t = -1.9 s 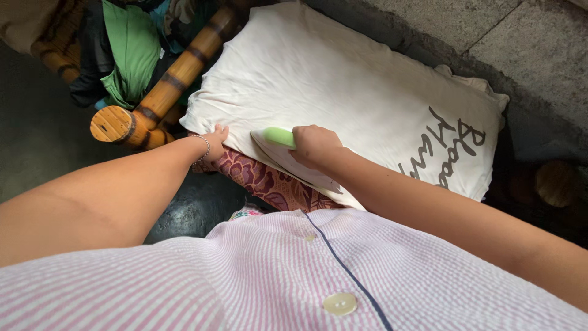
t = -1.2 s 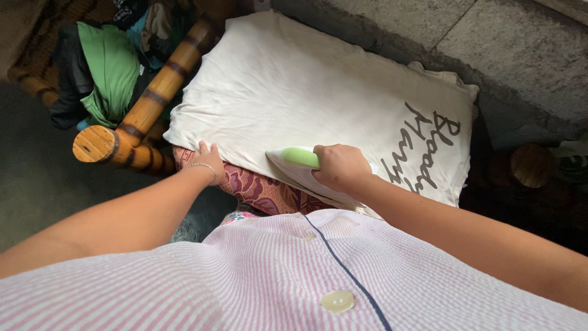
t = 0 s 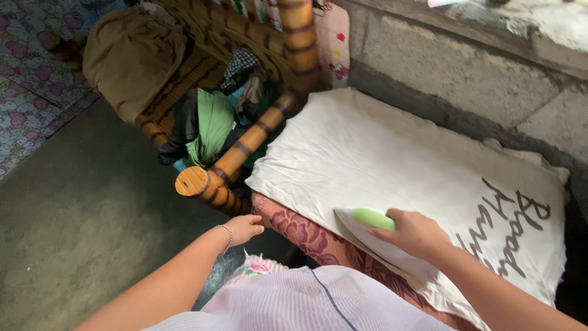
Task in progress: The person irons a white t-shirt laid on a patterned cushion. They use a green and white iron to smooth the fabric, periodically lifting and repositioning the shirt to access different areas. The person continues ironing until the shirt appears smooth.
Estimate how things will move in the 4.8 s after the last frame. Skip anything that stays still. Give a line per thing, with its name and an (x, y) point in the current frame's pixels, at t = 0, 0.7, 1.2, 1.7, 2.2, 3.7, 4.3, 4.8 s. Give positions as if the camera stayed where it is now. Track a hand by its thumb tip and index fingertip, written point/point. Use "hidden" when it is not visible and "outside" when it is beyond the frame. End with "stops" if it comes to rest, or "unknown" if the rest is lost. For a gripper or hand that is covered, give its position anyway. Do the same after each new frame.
green and white iron: (381, 234) (310, 210) (284, 200) (276, 188) (272, 189) (302, 209) (334, 228) (310, 216)
white printed t-shirt: (409, 188) (409, 188) (409, 188) (389, 188) (388, 194) (380, 197) stops
left hand: (262, 228)/(263, 220) (225, 182)/(229, 183) (244, 173)/(243, 175) (250, 178)/(252, 178) (250, 179)/(255, 178) (262, 194)/(279, 162) (258, 196)/(275, 163) (254, 192)/(273, 166)
right hand: (370, 232)/(387, 225) (308, 212)/(318, 200) (285, 210)/(300, 204) (277, 197)/(296, 194) (273, 195)/(290, 191) (305, 219)/(314, 216) (335, 229)/(350, 228) (314, 220)/(324, 216)

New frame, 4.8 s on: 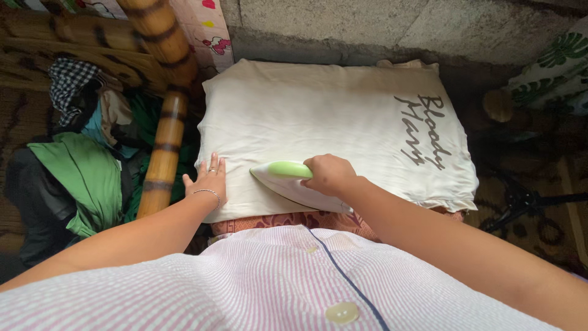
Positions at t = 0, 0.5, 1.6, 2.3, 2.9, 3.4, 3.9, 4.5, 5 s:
green and white iron: (299, 184) (409, 171) (441, 177) (526, 201) (475, 196) (452, 188) (458, 193) (413, 176) (385, 152)
left hand: (220, 195)/(221, 158) (235, 179)/(233, 157) (291, 215)/(292, 178) (274, 186)/(275, 188) (297, 196)/(298, 193) (279, 194)/(285, 195) (278, 201)/(285, 197) (291, 201)/(284, 199) (296, 201)/(287, 197)
right hand: (306, 185)/(311, 176) (414, 172)/(415, 162) (453, 180)/(451, 170) (539, 198)/(541, 194) (491, 177)/(496, 191) (460, 178)/(456, 190) (472, 186)/(466, 195) (422, 176)/(424, 186) (389, 146)/(392, 156)

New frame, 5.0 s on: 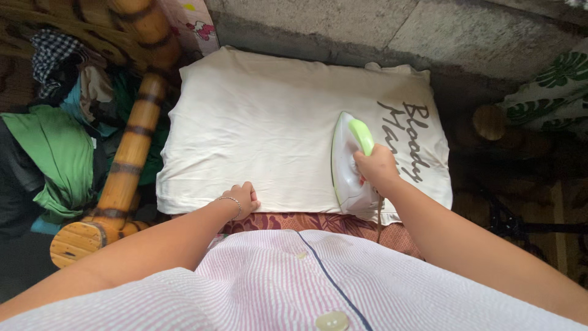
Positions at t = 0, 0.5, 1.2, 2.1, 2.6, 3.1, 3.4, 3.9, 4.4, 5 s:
green and white iron: (354, 163) (317, 159) (299, 154) (290, 140) (272, 177) (261, 167) (254, 175) (247, 184) (217, 142) (195, 145)
white printed t-shirt: (303, 138) (303, 138) (303, 138) (303, 138) (303, 138) (303, 138) (303, 138) (303, 138) (303, 138) (303, 122)
left hand: (260, 204)/(252, 198) (256, 183)/(244, 200) (254, 178)/(245, 196) (253, 186)/(248, 205) (229, 194)/(227, 212) (231, 196)/(229, 215) (231, 199)/(231, 216) (224, 198)/(225, 216) (197, 195)/(180, 200) (168, 183)/(171, 185)
right hand: (358, 157)/(361, 168) (319, 156)/(323, 163) (303, 153)/(310, 157) (292, 137)/(296, 143) (273, 176)/(278, 180) (261, 163)/(270, 169) (254, 172)/(262, 174) (249, 184)/(261, 182) (216, 141)/(228, 144) (193, 144)/(208, 145)

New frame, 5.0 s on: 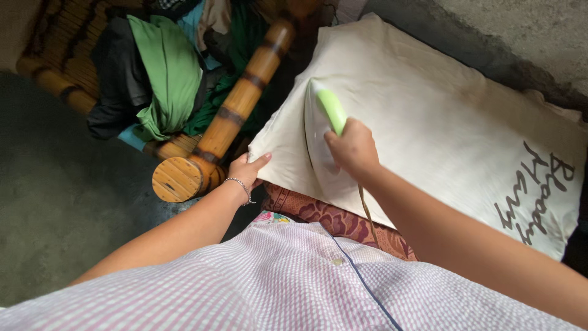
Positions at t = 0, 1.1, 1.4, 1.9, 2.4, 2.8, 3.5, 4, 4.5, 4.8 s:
green and white iron: (328, 135) (293, 177) (343, 168) (450, 200) (374, 189) (453, 208) (469, 218) stops
white printed t-shirt: (418, 138) (415, 156) (419, 155) (419, 150) (423, 152) (421, 153) stops
left hand: (269, 154)/(265, 154) (252, 144)/(260, 142) (251, 145)/(259, 143) (250, 145)/(255, 145) (254, 148)/(254, 146) (252, 149)/(252, 147) (322, 144)/(317, 101) (333, 171)/(335, 126) stops
right hand: (328, 134)/(339, 139) (299, 186)/(312, 181) (346, 167)/(357, 166) (461, 197)/(456, 209) (380, 190)/(387, 193) (466, 203)/(463, 213) (487, 215)/(482, 219) stops

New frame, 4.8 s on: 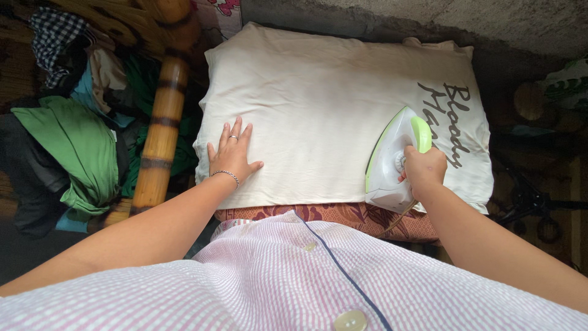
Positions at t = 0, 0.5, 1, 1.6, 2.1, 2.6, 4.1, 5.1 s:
green and white iron: (397, 160) (396, 160) (396, 159) (396, 160) (396, 162) (400, 162) (441, 168) (478, 190)
left hand: (262, 166)/(250, 125) (261, 167)/(250, 126) (262, 166)/(250, 126) (260, 167)/(249, 125) (254, 183)/(249, 136) (287, 208)/(262, 164) (265, 201)/(250, 175) (286, 195)/(269, 186)
right hand: (409, 150)/(408, 155) (408, 150)/(407, 157) (409, 150)/(409, 157) (408, 150)/(407, 159) (405, 151)/(403, 162) (401, 145)/(400, 154) (445, 157)/(446, 172) (482, 181)/(482, 190)

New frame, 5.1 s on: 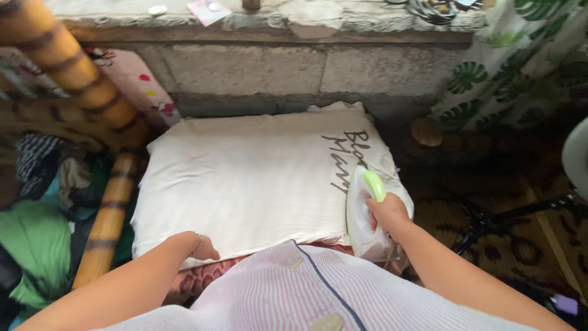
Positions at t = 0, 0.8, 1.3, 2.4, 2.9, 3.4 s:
green and white iron: (369, 211) (375, 212) (362, 214) (325, 199) stops
left hand: (215, 258)/(204, 254) (215, 247)/(204, 241) (212, 249)/(201, 245) (207, 252)/(195, 250) stops
right hand: (368, 203)/(374, 211) (373, 203)/(391, 196) (361, 209)/(370, 204) (322, 193)/(335, 185) stops

